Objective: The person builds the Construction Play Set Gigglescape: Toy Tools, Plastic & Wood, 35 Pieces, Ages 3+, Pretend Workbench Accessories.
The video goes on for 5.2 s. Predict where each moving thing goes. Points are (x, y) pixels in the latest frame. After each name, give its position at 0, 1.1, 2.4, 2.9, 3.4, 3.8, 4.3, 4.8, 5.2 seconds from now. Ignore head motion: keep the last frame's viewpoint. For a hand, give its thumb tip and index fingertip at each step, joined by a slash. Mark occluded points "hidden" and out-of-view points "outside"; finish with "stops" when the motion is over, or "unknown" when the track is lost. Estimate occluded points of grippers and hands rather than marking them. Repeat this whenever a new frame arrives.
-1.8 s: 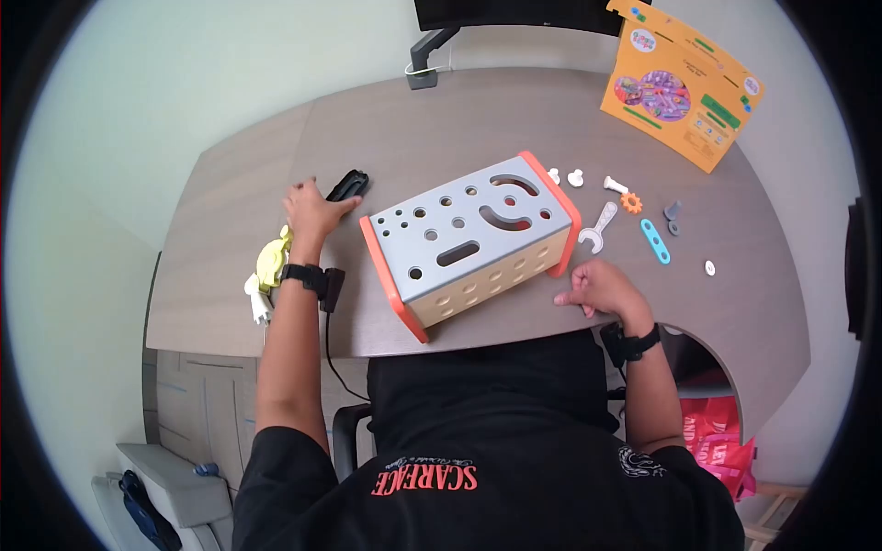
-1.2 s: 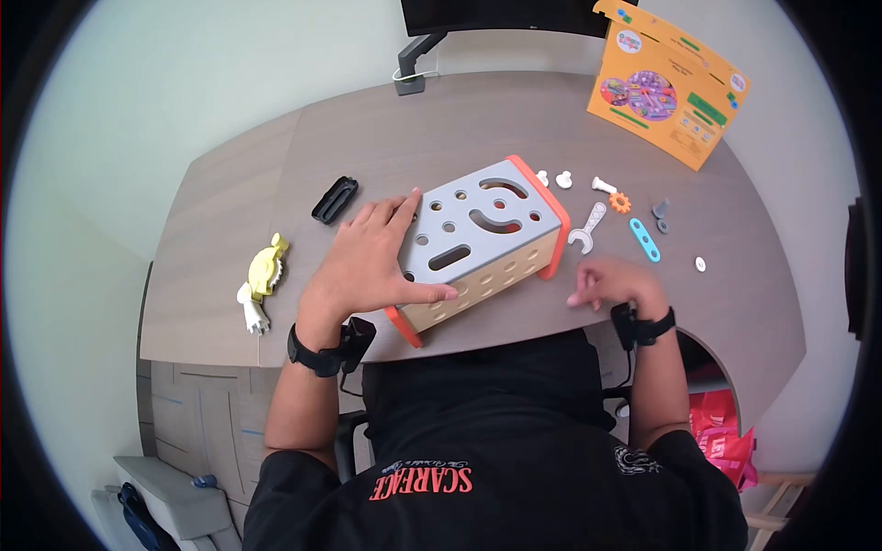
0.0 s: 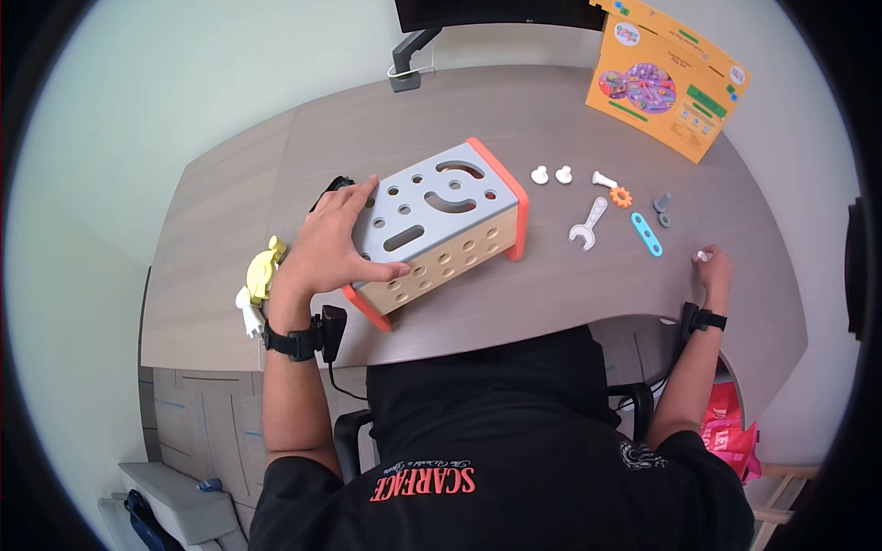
gray toy bolt: (661, 201) (661, 201) (658, 187) (586, 223) (498, 270) (487, 262) hidden hidden hidden
thin white round nut: (703, 256) (676, 240) (684, 247) stops
left hand: (401, 274)/(370, 181) (372, 284)/(369, 186) (406, 284)/(367, 197) (412, 285)/(374, 197) (415, 285)/(377, 197) (412, 290)/(382, 198) (502, 300)/(483, 210) (483, 258)/(497, 209) (480, 256)/(501, 208)
right hand: (698, 258)/(708, 252) (672, 248)/(679, 248) (652, 178)/(663, 163) (589, 217)/(581, 207) (501, 288)/(501, 267) (479, 279)/(523, 257) (561, 219)/(590, 242) (690, 255)/(700, 237) (683, 250)/(687, 234)

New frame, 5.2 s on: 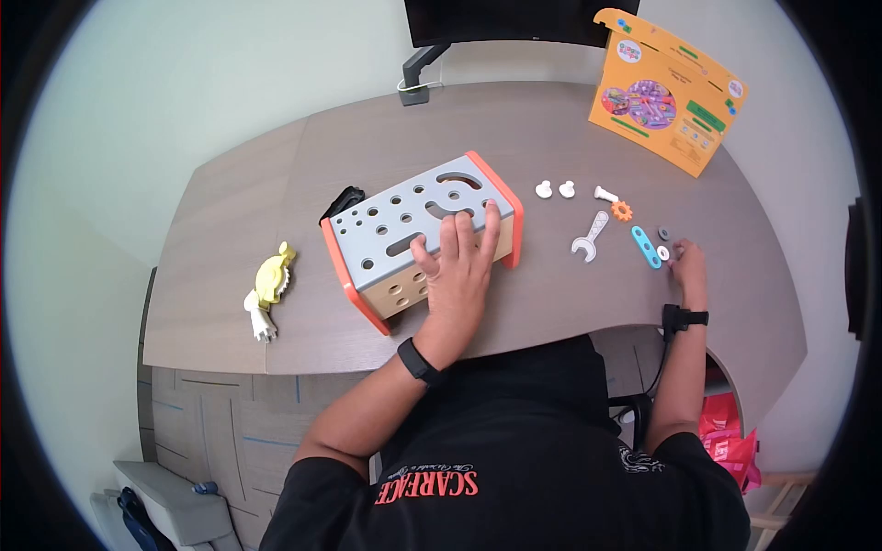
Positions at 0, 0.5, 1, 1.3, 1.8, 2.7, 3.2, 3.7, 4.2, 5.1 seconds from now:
wooden toy toolbox with orange ends: (422, 237) (421, 235) (449, 206) (457, 239) (464, 244) (464, 240) stops
gray toy bolt: hidden hidden (381, 233) (413, 215) (424, 219) hidden hidden hidden hidden hidden
thin white round nut: (663, 252) (671, 251) (648, 243) (593, 266) (603, 245) (444, 240) (446, 241) (441, 220) (430, 203) (423, 209)
left hand: (464, 255)/(485, 208) (463, 255)/(483, 210) (442, 223)/(363, 164) (410, 229)/(392, 189) (422, 226)/(414, 191) (420, 219)/(413, 180) stops
right hand: (669, 262)/(674, 247) (668, 251)/(668, 239) (632, 238)/(633, 238) (588, 259)/(582, 256) (601, 249)/(589, 240) (448, 244)/(448, 235) (445, 251)/(452, 237) (435, 234)/(441, 215) (427, 218)/(434, 198) (435, 189)/(434, 221)

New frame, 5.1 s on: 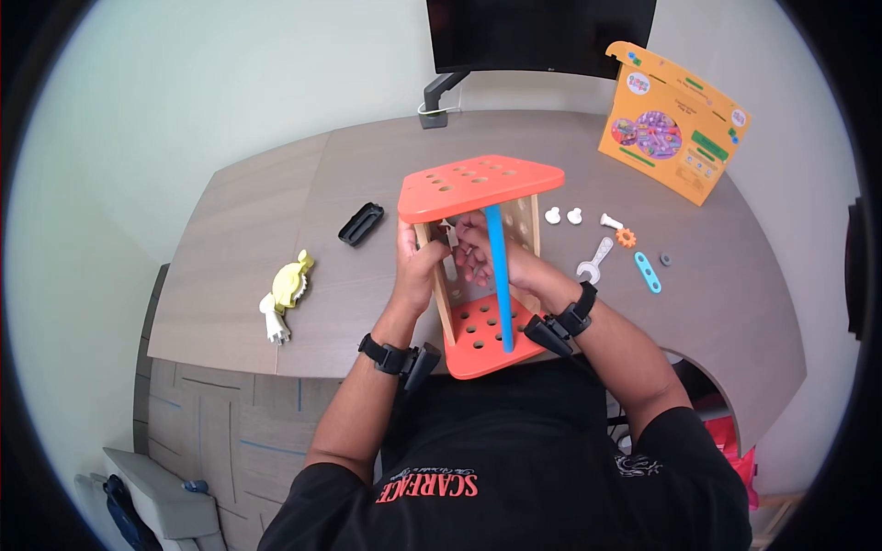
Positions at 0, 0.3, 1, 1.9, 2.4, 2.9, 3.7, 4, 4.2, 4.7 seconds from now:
left hand: (440, 246)/(434, 206) (439, 248)/(433, 205) (439, 251)/(430, 205) (438, 254)/(434, 209) (441, 255)/(436, 210) (439, 255)/(430, 210) (440, 255)/(443, 221) stops
right hand: (459, 217)/(456, 245) (450, 215)/(458, 254) (457, 219)/(458, 252) (448, 218)/(451, 255) (448, 221)/(454, 255) (439, 233)/(453, 263) (443, 242)/(445, 253) (443, 242)/(446, 251) (441, 243)/(442, 254) (439, 252)/(437, 250)

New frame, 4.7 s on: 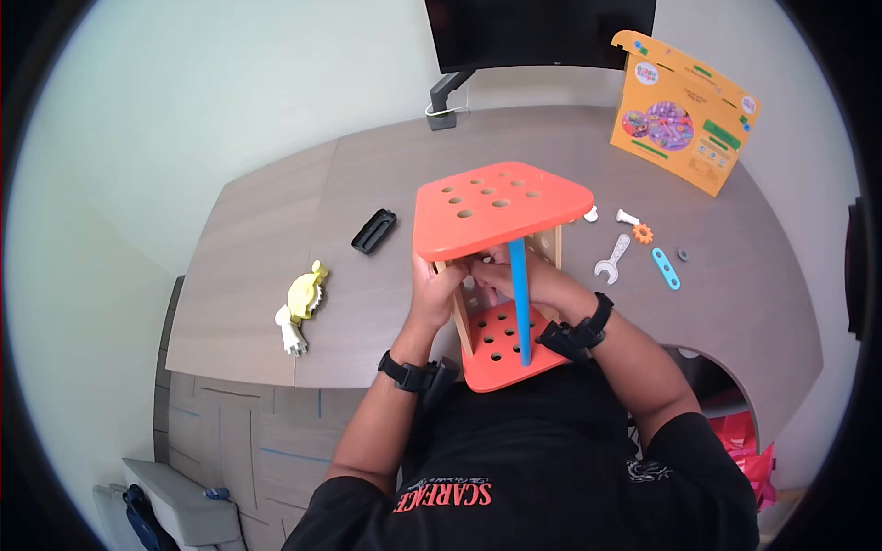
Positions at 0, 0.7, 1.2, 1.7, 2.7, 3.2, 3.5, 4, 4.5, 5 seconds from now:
wooden toy toolbox with orange ends: (500, 267) (503, 266) (502, 267) (511, 269) (480, 253) (485, 257) (493, 266) (485, 277) (464, 281) (465, 272)
gray toy bolt: hidden hidden hidden hidden hidden (500, 301) (504, 310) (501, 323) (482, 323) (493, 304)
left hand: (462, 267)/(466, 232) (467, 266)/(467, 238) (464, 266)/(454, 225) (474, 263)/(453, 219) (520, 309)/(520, 230) (513, 321)/(508, 233) (461, 328)/(427, 239) (449, 329)/(421, 255) (433, 332)/(400, 255) (444, 319)/(404, 249)
right hand: (461, 263)/(459, 260) (456, 255)/(458, 270) (458, 245)/(461, 279) (492, 272)/(486, 293) (547, 324)/(569, 250) (557, 310)/(554, 239) (557, 313)/(549, 251) (542, 325)/(537, 268) (552, 253)/(550, 236) (527, 242)/(521, 235)

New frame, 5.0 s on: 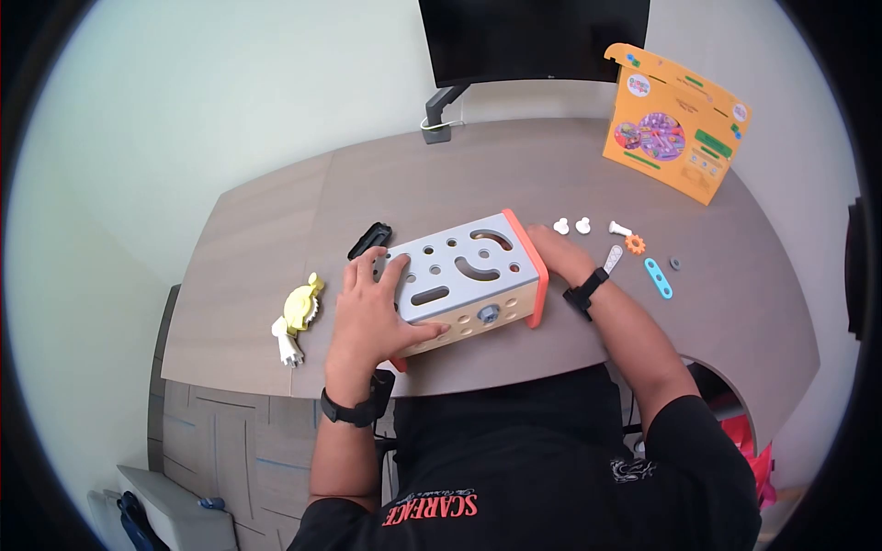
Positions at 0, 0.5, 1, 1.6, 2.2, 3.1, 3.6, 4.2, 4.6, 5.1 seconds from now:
wooden toy toolbox with orange ends: (462, 282) (471, 271) (477, 267) (496, 263) stops
gray toy bolt: (488, 314) (501, 300) (512, 290) (517, 288) stops
thick white round nut: (546, 246) (560, 248) (557, 218) (512, 307) (433, 239) (431, 239) (429, 240) (449, 256) (385, 239) (351, 278)
left hand: (440, 329)/(401, 260) (453, 315)/(411, 245) (487, 289)/(456, 232) (503, 316)/(514, 296) (435, 239)/(440, 235) (423, 261)/(436, 267) (434, 246)/(446, 236) (457, 266)/(446, 256) (387, 249)/(384, 241) (364, 276)/(353, 282)
right hand: (521, 253)/(515, 247) (560, 255)/(558, 242) (554, 232)/(561, 208) (521, 304)/(523, 287) (577, 272)/(583, 275) (621, 239)/(626, 217) (611, 238)/(610, 220) (615, 234)/(620, 223) (630, 238)/(638, 228) (639, 242)/(651, 242)

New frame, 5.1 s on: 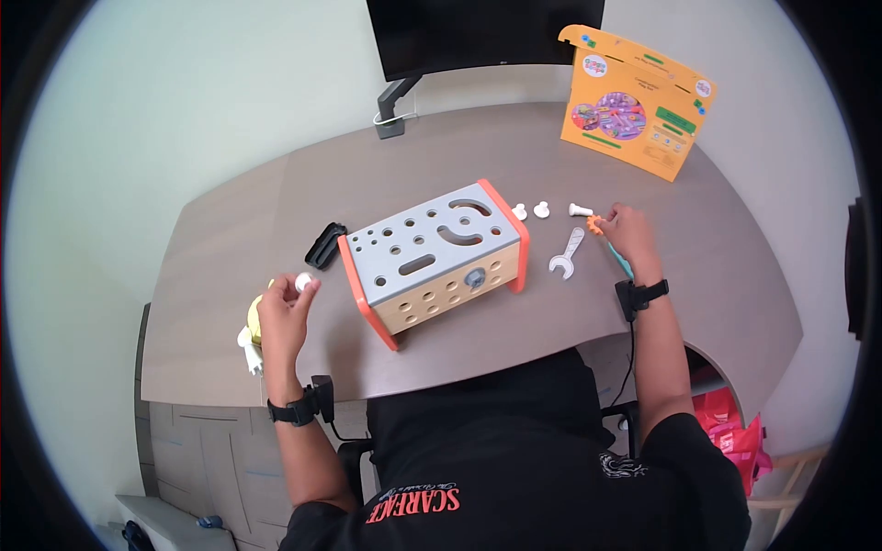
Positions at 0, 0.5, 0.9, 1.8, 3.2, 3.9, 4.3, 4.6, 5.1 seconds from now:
thick white round nut: (305, 282) (328, 309) (330, 313) (325, 315) hidden (320, 320) (320, 320) (320, 320) hidden
orange toy gear: (595, 225) hidden hidden (594, 225) (499, 211) (450, 239) (473, 250) (494, 272) (448, 330)
long white toy bolt: (580, 209) (579, 211) (567, 214) (594, 184) (529, 198) (487, 248) (488, 271) (491, 278) (445, 320)
left hand: (316, 280)/(306, 286) (335, 318)/(324, 313) (342, 323)/(321, 310) (338, 321)/(316, 311) (416, 257)/(404, 227) (449, 256)/(448, 229) (463, 271)/(463, 231) (471, 288)/(481, 253) (403, 232)/(382, 208)
right hand: (600, 223)/(613, 222) (578, 220)/(582, 200) (565, 217)/(570, 207) (589, 189)/(591, 182) (512, 234)/(518, 189) (492, 275)/(482, 222) (486, 294)/(498, 255) (478, 290)/(481, 253) (459, 332)/(442, 316)

